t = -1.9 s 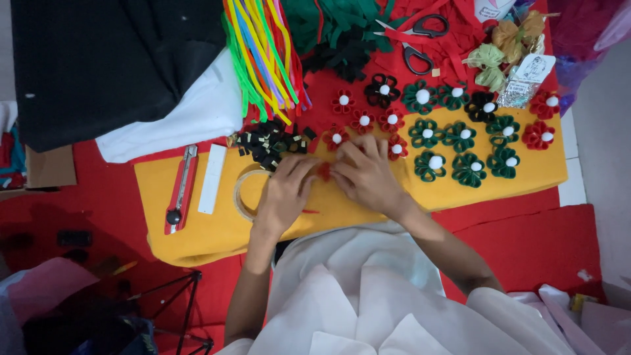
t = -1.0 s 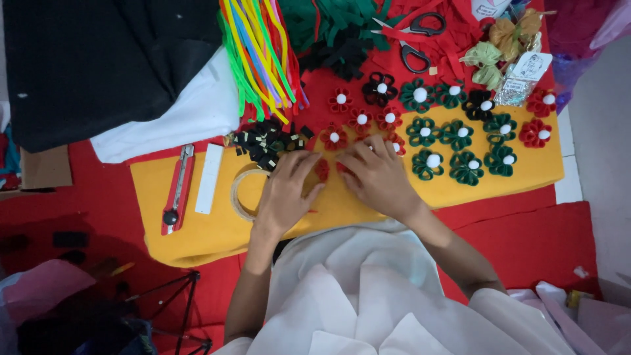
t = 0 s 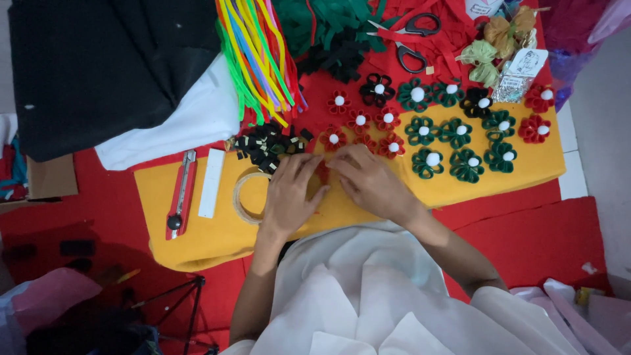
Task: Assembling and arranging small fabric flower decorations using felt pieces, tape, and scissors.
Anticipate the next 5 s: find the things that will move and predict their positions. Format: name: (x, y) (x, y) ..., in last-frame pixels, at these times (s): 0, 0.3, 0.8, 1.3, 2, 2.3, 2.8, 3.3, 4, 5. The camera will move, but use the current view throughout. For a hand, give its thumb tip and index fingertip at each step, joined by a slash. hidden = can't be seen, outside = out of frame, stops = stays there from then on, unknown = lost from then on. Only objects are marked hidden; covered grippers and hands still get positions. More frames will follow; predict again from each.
small red felt petal: hidden hidden hidden hidden hidden (353, 173) (349, 175) (335, 177) (336, 179) hidden
left hand: (327, 186)/(321, 159) (326, 184)/(321, 159) (324, 183)/(321, 160) (323, 182)/(321, 160) (324, 181)/(322, 161) (323, 184)/(321, 160) (317, 182)/(323, 159) (320, 181)/(324, 159) (320, 180)/(324, 159) (315, 178)/(323, 159)
right hand: (340, 175)/(333, 167) (340, 169)/(337, 163) (338, 167)/(341, 167) (335, 167)/(337, 170) (335, 166)/(340, 164) (363, 157)/(358, 159) (348, 175)/(359, 175) (331, 176)/(341, 180) (336, 182)/(344, 179) (358, 175)/(356, 172)

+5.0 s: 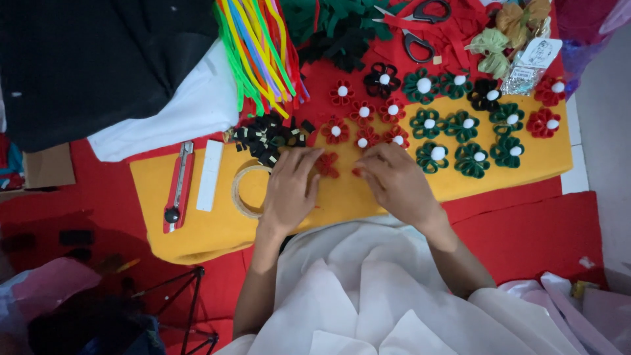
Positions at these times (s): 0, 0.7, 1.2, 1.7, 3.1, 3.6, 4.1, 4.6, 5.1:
small red felt petal: (357, 172) (340, 167) hidden hidden hidden hidden hidden hidden hidden
left hand: (317, 171)/(325, 152) (337, 178)/(326, 154) (336, 179)/(325, 151) (331, 180)/(324, 151) (328, 164)/(322, 149) (278, 154)/(291, 153) (333, 172)/(319, 139) (333, 176)/(327, 140) (333, 179)/(327, 141)
right hand: (361, 169)/(359, 166) (342, 168)/(346, 166) (347, 169)/(345, 160) (348, 167)/(347, 162) (455, 3)/(446, 14) unknown

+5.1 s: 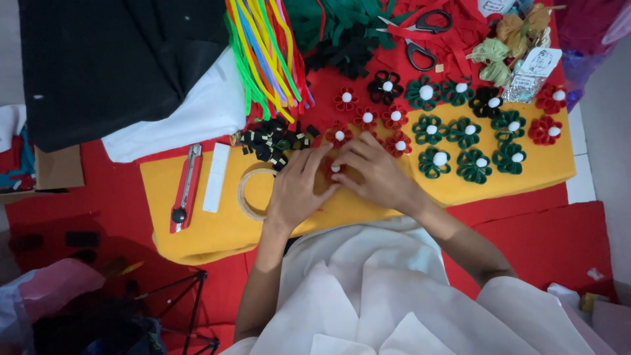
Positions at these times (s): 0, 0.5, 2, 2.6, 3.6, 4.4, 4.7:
red felt flower: (333, 171) (332, 171) (344, 173) (396, 182) (395, 179) stops
small white pom-pom: (335, 169) (335, 169) (344, 173) (397, 182) (396, 179) stops
left hand: (337, 182)/(332, 144) (337, 182)/(332, 145) (338, 187)/(342, 160) (387, 195)/(395, 168) (380, 195)/(390, 167) (309, 155)/(314, 147) (308, 152)/(314, 145)
right hand: (332, 175)/(336, 166) (336, 167)/(338, 165) (351, 184)/(352, 161) (402, 194)/(410, 173) (399, 192)/(408, 174) (413, 114)/(409, 113) (408, 104)/(401, 106)

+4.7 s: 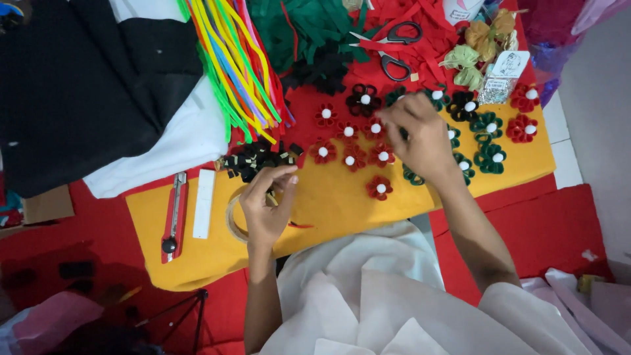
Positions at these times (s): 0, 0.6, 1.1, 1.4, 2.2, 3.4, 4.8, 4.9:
right hand: (386, 118)/(379, 120) (381, 94)/(375, 92) (364, 105)/(364, 93) (360, 109)/(363, 94) (370, 90)/(366, 86) (367, 103)/(365, 95) (351, 102)/(353, 98) (336, 117)/(339, 99)

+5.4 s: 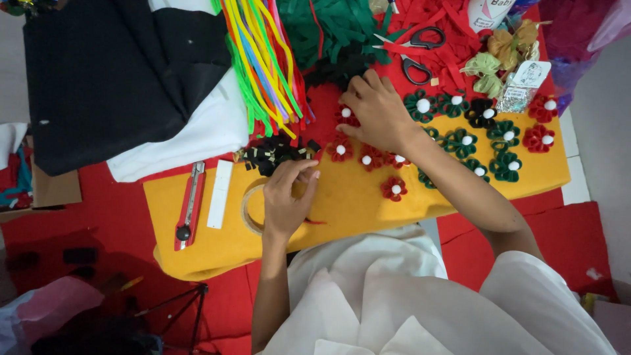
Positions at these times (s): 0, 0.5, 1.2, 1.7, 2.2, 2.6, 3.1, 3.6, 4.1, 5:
left hand: (315, 171)/(317, 164) (315, 171)/(317, 164) (311, 175)/(315, 167) (272, 194)/(260, 181) (291, 238)/(264, 192) (312, 212)/(304, 201) (361, 169)/(360, 163) (370, 163)/(369, 160) (365, 166)/(365, 161) (376, 173)/(364, 153)
right hand: (343, 128)/(349, 103) (355, 130)/(355, 98) (528, 214)/(531, 182) (374, 253)/(367, 240) (351, 282)/(357, 267) (404, 158)/(400, 164) (389, 150)/(386, 151) (385, 151)/(387, 156) (374, 157)/(382, 150) (389, 151)/(386, 156)

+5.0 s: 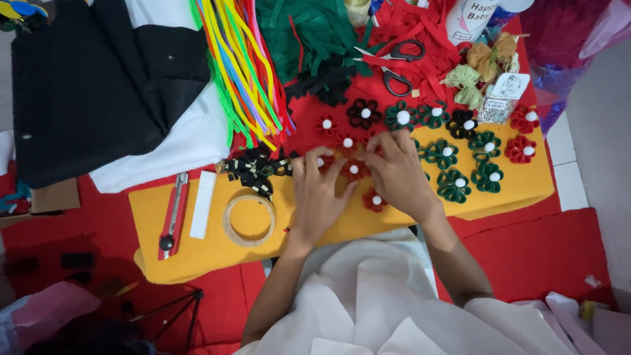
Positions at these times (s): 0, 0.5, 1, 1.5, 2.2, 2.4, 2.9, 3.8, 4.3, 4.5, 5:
roll of yellowish tape: (249, 220) (249, 220) (249, 220) (249, 220) (249, 220) (249, 220) (249, 220) (252, 223) (316, 199) (326, 185) (311, 183)
small black felt piece: hidden hidden hidden hidden hidden hidden hidden hidden hidden (363, 170) (367, 139)
left hand: (357, 182)/(344, 162) (356, 185)/(337, 155) (356, 185)/(334, 149) (360, 182)/(338, 133) (362, 179)/(336, 133) (361, 178)/(338, 133) (349, 195)/(325, 152) (272, 244)/(236, 200) (340, 241)/(294, 159) (347, 223)/(306, 148) (336, 221)/(281, 146)
right hand: (370, 159)/(367, 164) (378, 157)/(370, 154) (368, 153)/(357, 148) (368, 154)/(354, 145) (377, 159)/(357, 152) (378, 159)/(359, 152) (377, 161)/(358, 158) (362, 178)/(349, 173) (352, 213)/(351, 145) (351, 174)/(352, 157) (372, 143)/(369, 127)

